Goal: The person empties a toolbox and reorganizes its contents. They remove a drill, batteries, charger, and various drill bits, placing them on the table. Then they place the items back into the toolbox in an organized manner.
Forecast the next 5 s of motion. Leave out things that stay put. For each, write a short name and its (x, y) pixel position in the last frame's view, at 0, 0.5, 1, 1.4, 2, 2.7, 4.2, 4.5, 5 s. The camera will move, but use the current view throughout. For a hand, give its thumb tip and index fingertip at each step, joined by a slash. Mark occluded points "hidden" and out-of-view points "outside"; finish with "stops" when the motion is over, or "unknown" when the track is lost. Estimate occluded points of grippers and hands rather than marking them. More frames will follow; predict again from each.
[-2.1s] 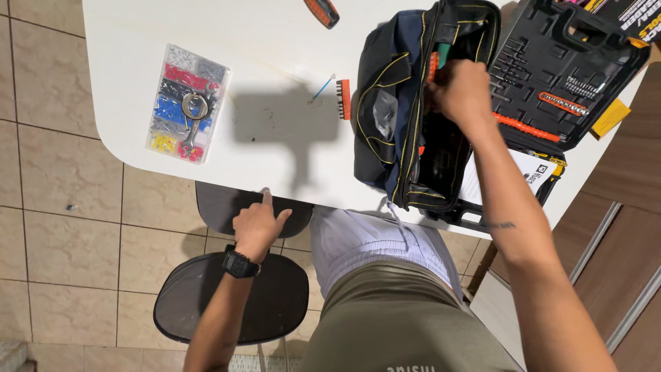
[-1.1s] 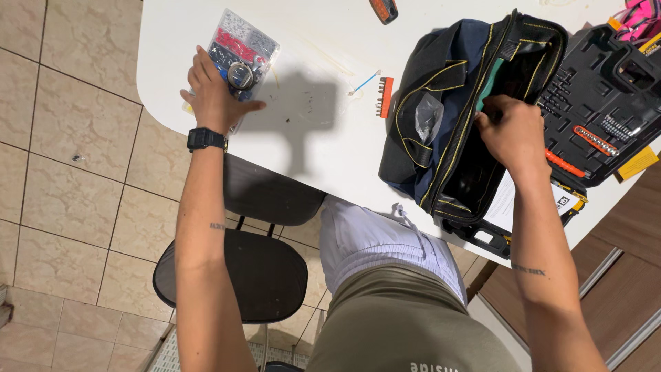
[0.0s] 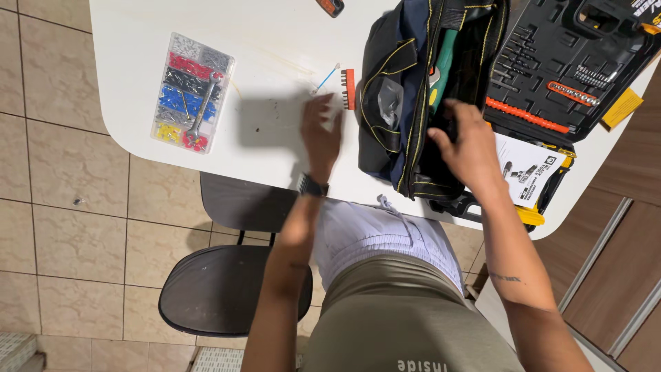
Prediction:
navy and black tool bag: (426, 98) (428, 101) (422, 95) (422, 95) (422, 95) (422, 95) (422, 95) (458, 101) (447, 106)
clear organizer box of colored terminals: (192, 93) (192, 93) (192, 93) (192, 93) (192, 93) (308, 106) (568, 168) (500, 150) (428, 87)
orange screwdriver bit holder: (348, 89) (352, 87) (439, 70) hidden hidden hidden hidden hidden hidden
left hand: (343, 104)/(334, 88) (364, 89)/(338, 96) (451, 86)/(449, 91) (453, 47)/(444, 40) (215, 117)/(128, 69) (332, 139)/(274, 87) (451, 94)/(421, 67) (454, 117)/(454, 67) (423, 110)/(427, 88)
right hand: (432, 132)/(448, 101) (443, 163)/(454, 131) (516, 190)/(526, 159) (491, 195)/(498, 166) (440, 174)/(438, 146) (352, 144)/(343, 125) (594, 173)/(584, 155) (521, 145)/(510, 126) (447, 62)/(442, 58)

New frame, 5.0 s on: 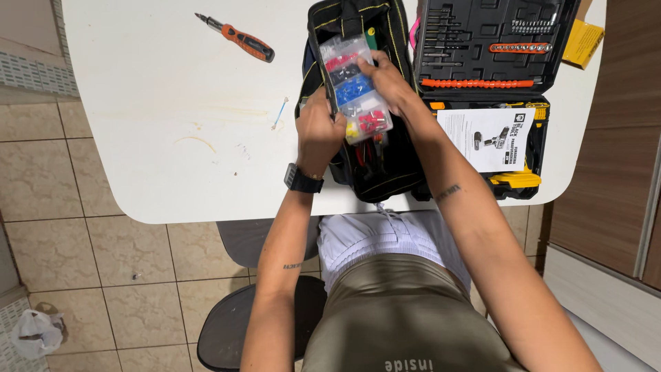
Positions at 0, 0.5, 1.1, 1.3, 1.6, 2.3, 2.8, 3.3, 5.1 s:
navy and black tool bag: (362, 101) (362, 98) (350, 99) (353, 112) (353, 112) (353, 112) (353, 112) (353, 112) (324, 106)
orange and black screwdriver: (240, 38) (240, 38) (240, 38) (240, 38) (221, 33) (347, 91) (316, 84) (354, 129) hidden
left hand: (336, 112)/(333, 91) (342, 102)/(337, 111) (339, 101)/(326, 122) (266, 58)/(263, 74) (256, 29)/(204, 38) (351, 109)/(337, 82) (332, 104)/(312, 86) (340, 157)/(324, 132) (350, 186)/(344, 174)
right hand: (361, 61)/(363, 58) (396, 93)/(429, 92) (387, 92)/(416, 104) (397, 109)/(423, 104) (451, 162)/(460, 152) (492, 169)/(488, 157) (473, 203)/(467, 187) (465, 194)/(459, 184) (314, 29)/(317, 6)

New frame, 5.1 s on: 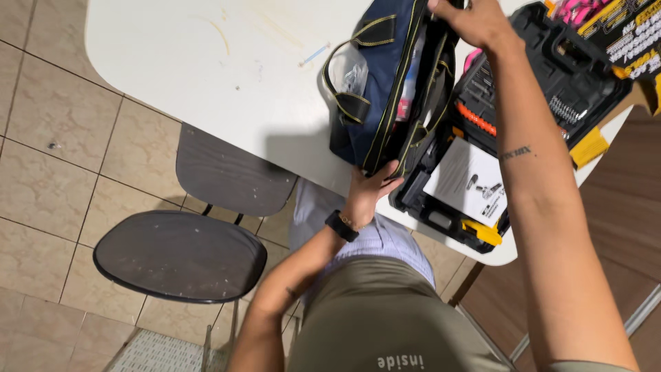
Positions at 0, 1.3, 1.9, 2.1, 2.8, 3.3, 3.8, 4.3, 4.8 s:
navy and black tool bag: (395, 88) (315, 69) (291, 88) (300, 98) (311, 117) (321, 120) (318, 120) (313, 122) (311, 113)
left hand: (386, 172)/(378, 159) (364, 106)/(376, 101) (298, 143)/(321, 143) (292, 170)/(292, 162) (333, 173)/(340, 169) (340, 176)/(352, 177) (341, 175)/(351, 174) (341, 177)/(347, 182) (346, 174)/(354, 175)
right hand: (434, 11)/outside (391, 141)/(399, 123) (333, 184)/(335, 178) (330, 176)/(329, 176) (335, 181)/(336, 193) (349, 187)/(346, 194) (348, 186)/(345, 196) (346, 183)/(343, 194) (329, 127)/(331, 140)

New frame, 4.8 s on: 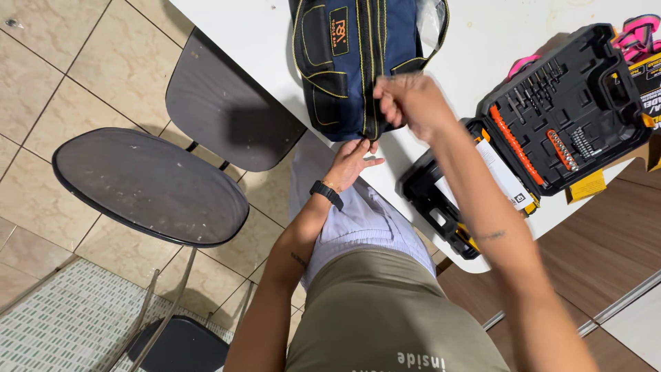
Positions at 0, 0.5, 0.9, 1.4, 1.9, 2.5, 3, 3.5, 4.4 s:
navy and black tool bag: (362, 62) (372, 63) (372, 34) (399, 6) (389, 3) outside outside (422, 32) (448, 49)
black plastic drill case: (513, 150) (513, 150) (513, 150) (513, 150) (513, 150) (513, 150) (513, 150) (513, 150) (496, 172)
left hand: (365, 142)/(372, 146) (377, 169)/(384, 168) (329, 137)/(331, 143) outside/(419, 1) outside outside outside outside (450, 156)/(431, 144)
right hand: (383, 79)/(380, 94) outside outside (431, 39)/(435, 10) (381, 124)/(391, 81) (390, 85)/(392, 64) (435, 187)/(435, 162) (486, 248)/(494, 237) (511, 239)/(504, 220)

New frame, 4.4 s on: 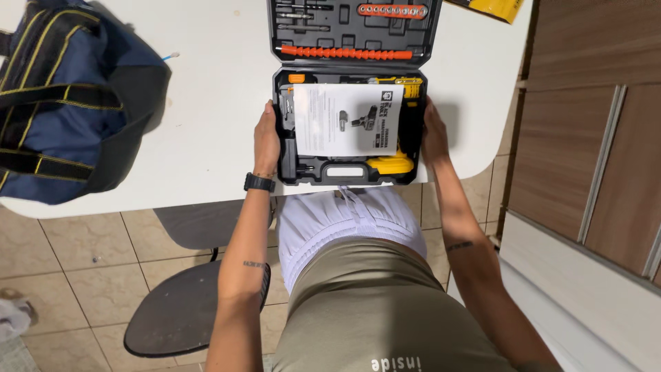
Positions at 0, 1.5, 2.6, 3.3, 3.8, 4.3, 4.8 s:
black plastic drill case: (349, 66) (278, 59) stops
white paper drill manual: (348, 120) outside outside stops
yellow and black cordless drill: (410, 97) (410, 97) (330, 86) (333, 92) (431, 86) stops
left hand: (270, 105)/(273, 102) (224, 127)/(213, 123) (241, 148)/(234, 141) (236, 145)/(229, 138) (240, 146)/(234, 138) (230, 151)/(223, 144) (225, 156)/(218, 150)
right hand: (432, 105)/(421, 92) outside (328, 123)/(349, 106) (327, 127)/(350, 112) (405, 115)/(429, 115) (413, 111)/(437, 110) (337, 97)/(337, 82)

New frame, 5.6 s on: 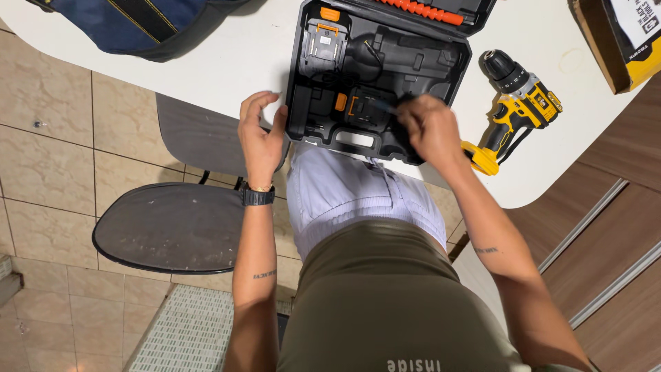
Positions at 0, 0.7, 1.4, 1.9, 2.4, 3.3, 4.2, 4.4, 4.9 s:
blue and silver drill bit: (385, 106) (460, 154) (521, 149) (510, 145) (497, 141) stops
black battery pack with orange latch: (364, 107) (370, 116) (392, 113) (259, 102) (222, 90) (171, 72) stops
black charger with cable: (319, 103) (319, 103) (319, 103) (319, 103) (319, 103) (301, 105) (182, 70) (176, 79) (220, 75)
left hand: (283, 109)/(276, 97) (356, 116)/(379, 95) (349, 132)/(385, 94) (252, 135)/(233, 91) (209, 120)/(209, 72) (302, 117)/(280, 104) (180, 66)/(173, 76) (167, 69)/(191, 76) (208, 72)/(215, 69)
right hand: (409, 115)/(407, 108) (457, 172)/(461, 166) (513, 165)/(516, 166) (501, 124)/(505, 120) (328, 44)/(343, 40) (322, 94)/(333, 79) (231, 30)/(230, 37) (248, 16)/(245, 26) outside/(256, 7)

